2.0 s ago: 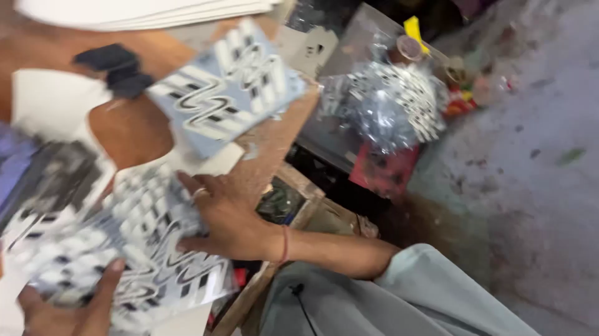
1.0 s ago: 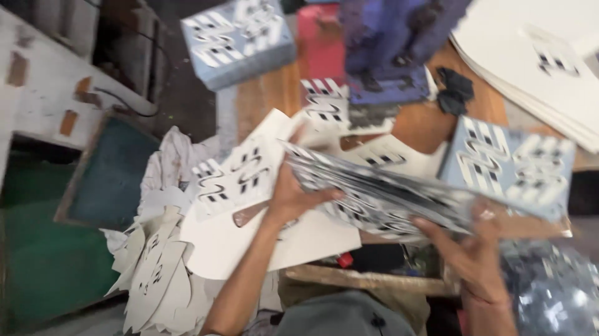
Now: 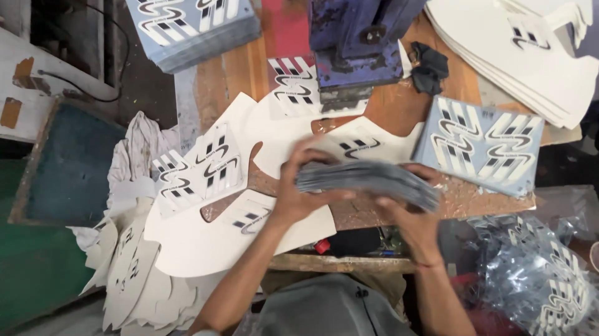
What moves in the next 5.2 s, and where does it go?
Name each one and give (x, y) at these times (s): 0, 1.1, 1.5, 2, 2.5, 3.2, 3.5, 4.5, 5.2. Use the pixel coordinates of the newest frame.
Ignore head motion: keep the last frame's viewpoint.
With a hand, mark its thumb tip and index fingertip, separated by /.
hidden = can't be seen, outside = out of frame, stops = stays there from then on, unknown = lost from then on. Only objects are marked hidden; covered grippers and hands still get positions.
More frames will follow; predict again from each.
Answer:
bundle of printed transparent decal sheets: (367, 182) (365, 182) (373, 196) outside hidden hidden hidden hidden hidden
black wiping cloth: (429, 67) (429, 67) (429, 67) (429, 67) (429, 67) (557, 219) (569, 260) (552, 159) (487, 169)
left hand: (349, 197)/(321, 139) (334, 200)/(313, 166) (337, 217)/(314, 171) outside outside (434, 201)/(434, 159) (468, 216)/(488, 163) (494, 147)/(508, 112) (474, 142)/(503, 108)
right hand: (384, 200)/(417, 162) (383, 191)/(390, 177) (394, 205)/(411, 183) outside outside (560, 223)/(568, 205) (566, 276)/(581, 250) (554, 168)/(567, 164) (492, 166)/(493, 160)

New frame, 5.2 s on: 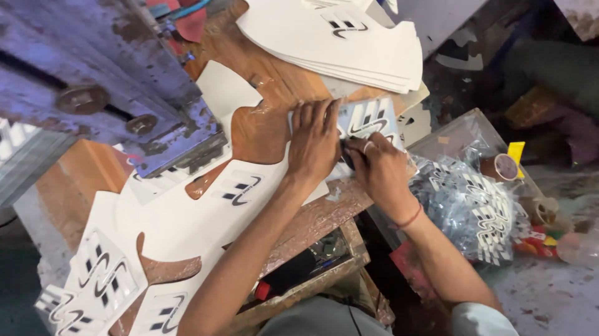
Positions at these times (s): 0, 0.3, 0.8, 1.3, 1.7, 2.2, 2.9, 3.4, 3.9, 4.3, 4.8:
black wiping cloth: (348, 154) (350, 113) (478, 92) (458, 177) (384, 137) (385, 156) (347, 96) (441, 160) (387, 141) (385, 133) (351, 119)
printed transparent decal sheet: (351, 126) (351, 126) (351, 133) (292, 195) (261, 200) (261, 200) (261, 200) (261, 200) hidden hidden hidden
printed transparent decal sheet: hidden hidden hidden (345, 139) (345, 139) (345, 139) (345, 139) (434, 97) (256, 200) stops
left hand: (332, 134)/(334, 98) (330, 136)/(333, 94) (323, 126)/(336, 92) (265, 171)/(279, 153) (338, 124)/(323, 95) (338, 123)/(334, 102) (336, 125)/(332, 103) (376, 91)/(383, 79) (335, 130)/(318, 95) (338, 128)/(333, 105) (334, 123)/(335, 102)
right hand: (351, 150)/(350, 144) (357, 118)/(359, 113) (491, 103)/(485, 106) (473, 166)/(468, 158) (388, 136)/(390, 126) (390, 154)/(392, 149) (356, 94)/(357, 91) (459, 155)/(458, 148) (393, 139)/(393, 132) (392, 130)/(393, 125) (362, 119)/(364, 110)

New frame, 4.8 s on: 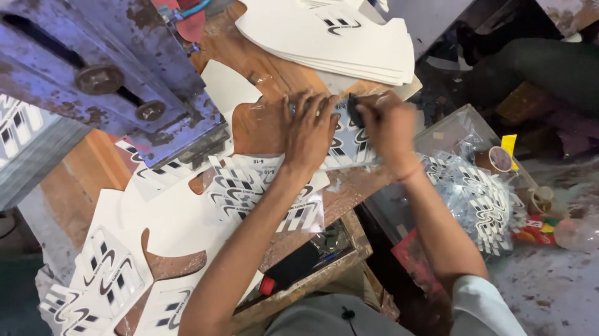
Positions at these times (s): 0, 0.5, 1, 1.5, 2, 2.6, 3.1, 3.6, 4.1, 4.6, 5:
black wiping cloth: (356, 110) (366, 84) (434, 165) (383, 131) (378, 156) (344, 137) (427, 115) (413, 156) (376, 152) (386, 167) (347, 125)
printed transparent decal sheet: (343, 135) (343, 135) (304, 206) (262, 198) (262, 198) (262, 198) (262, 198) hidden hidden hidden hidden
printed transparent decal sheet: hidden hidden (347, 129) (347, 129) (347, 129) (347, 129) (362, 117) (282, 193) (263, 200) stops
left hand: (338, 117)/(339, 95) (336, 116)/(332, 100) (284, 173)/(293, 159) (342, 117)/(327, 91) (342, 118)/(337, 98) (332, 116)/(336, 96) (344, 98)/(341, 89) (276, 166)/(289, 142) (340, 119)/(325, 93) (336, 118)/(326, 97) (336, 116)/(330, 96)
right hand: (366, 111)/(367, 102) (375, 76)/(377, 74) (451, 158)/(450, 148) (386, 140)/(387, 128) (385, 160)/(386, 158) (347, 141)/(356, 147) (442, 119)/(436, 112) (424, 164)/(420, 151) (378, 159)/(385, 161) (379, 166)/(376, 158) (346, 130)/(349, 127)

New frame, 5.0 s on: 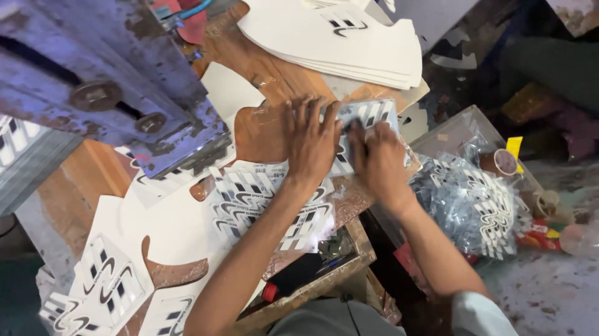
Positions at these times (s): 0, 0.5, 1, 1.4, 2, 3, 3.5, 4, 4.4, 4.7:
black wiping cloth: (354, 131) (431, 143) (414, 156) (392, 150) (352, 125) (425, 109) (417, 152) (386, 158) (392, 155) (398, 167)
printed transparent decal sheet: (346, 135) (374, 127) (282, 207) (266, 210) (266, 210) (266, 210) hidden hidden hidden hidden
printed transparent decal sheet: hidden hidden (348, 140) (348, 140) (348, 140) (361, 126) (289, 215) (270, 212) stops
left hand: (343, 121)/(337, 101) (355, 113)/(352, 106) (303, 176)/(297, 143) (340, 132)/(325, 105) (339, 125)/(330, 103) (338, 113)/(334, 99) (268, 192)/(274, 161) (339, 128)/(325, 105) stops
right hand: (353, 135)/(356, 132) (446, 149)/(441, 143) (419, 159)/(423, 146) (390, 158)/(392, 156) (355, 138)/(359, 138) (440, 112)/(435, 111) (425, 155)/(423, 151) (381, 166)/(386, 156) (383, 161)/(390, 154) (391, 156)/(392, 150)

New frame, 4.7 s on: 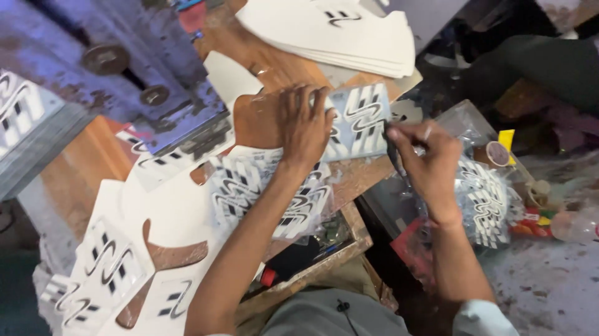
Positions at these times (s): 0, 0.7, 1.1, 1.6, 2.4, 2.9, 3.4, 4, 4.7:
black wiping cloth: (391, 145) (344, 163) (412, 183) (414, 159) (380, 131) (377, 137) (386, 115) (344, 123) (432, 147)
printed transparent decal sheet: (340, 123) (340, 123) (361, 102) (277, 194) (271, 192) stops
printed transparent decal sheet: hidden hidden hidden (341, 121) (341, 121) (341, 121) (341, 121) (341, 121) (374, 116)
left hand: (332, 116)/(322, 92) (332, 110)/(322, 89) (334, 84)/(328, 77) (249, 160)/(249, 151) (332, 111)/(325, 90) (333, 111)/(326, 91) (333, 110)/(326, 90) (333, 110)/(326, 91) (325, 109)/(340, 97)
right hand: (384, 134)/(385, 129) (343, 152)/(343, 142) (422, 179)/(414, 181) (421, 173)/(424, 151) (388, 143)/(383, 129) (380, 150)/(378, 135) (372, 130)/(376, 124) (352, 136)/(352, 125) (439, 150)/(436, 149)

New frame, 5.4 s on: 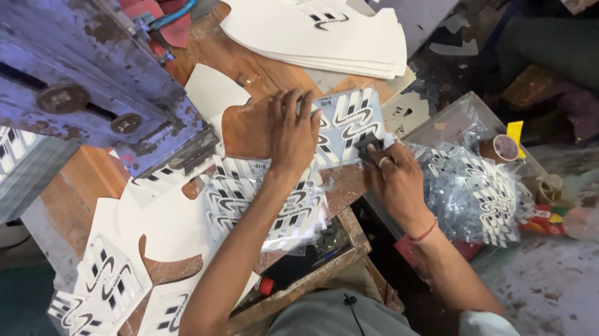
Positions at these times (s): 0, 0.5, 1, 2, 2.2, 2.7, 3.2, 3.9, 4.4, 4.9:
black wiping cloth: (368, 147) (354, 174) (333, 103) (413, 144) (370, 124) (363, 118) (342, 107) (340, 131) (356, 149) (373, 168)
printed transparent decal sheet: (331, 129) (331, 129) (331, 129) (273, 204) (256, 207) (256, 207) (256, 207) (256, 207) hidden hidden
printed transparent decal sheet: hidden hidden hidden (329, 129) (329, 129) (329, 129) (329, 129) (329, 129) (340, 182) (270, 206)
left hand: (321, 114)/(308, 92) (318, 117)/(311, 101) (318, 119)/(312, 102) (265, 173)/(271, 142) (324, 118)/(304, 88) (320, 118)/(313, 96) (315, 123)/(313, 96) (316, 119)/(313, 97) (305, 141)/(309, 124) (315, 125)/(306, 89)
right hand: (371, 162)/(370, 146) (366, 165)/(365, 160) (338, 112)/(336, 104) (421, 142)/(422, 132) (362, 138)/(367, 121) (367, 114)/(365, 108) (347, 101)/(349, 88) (344, 137)/(345, 132) (365, 191)/(367, 176) (372, 175)/(375, 166)

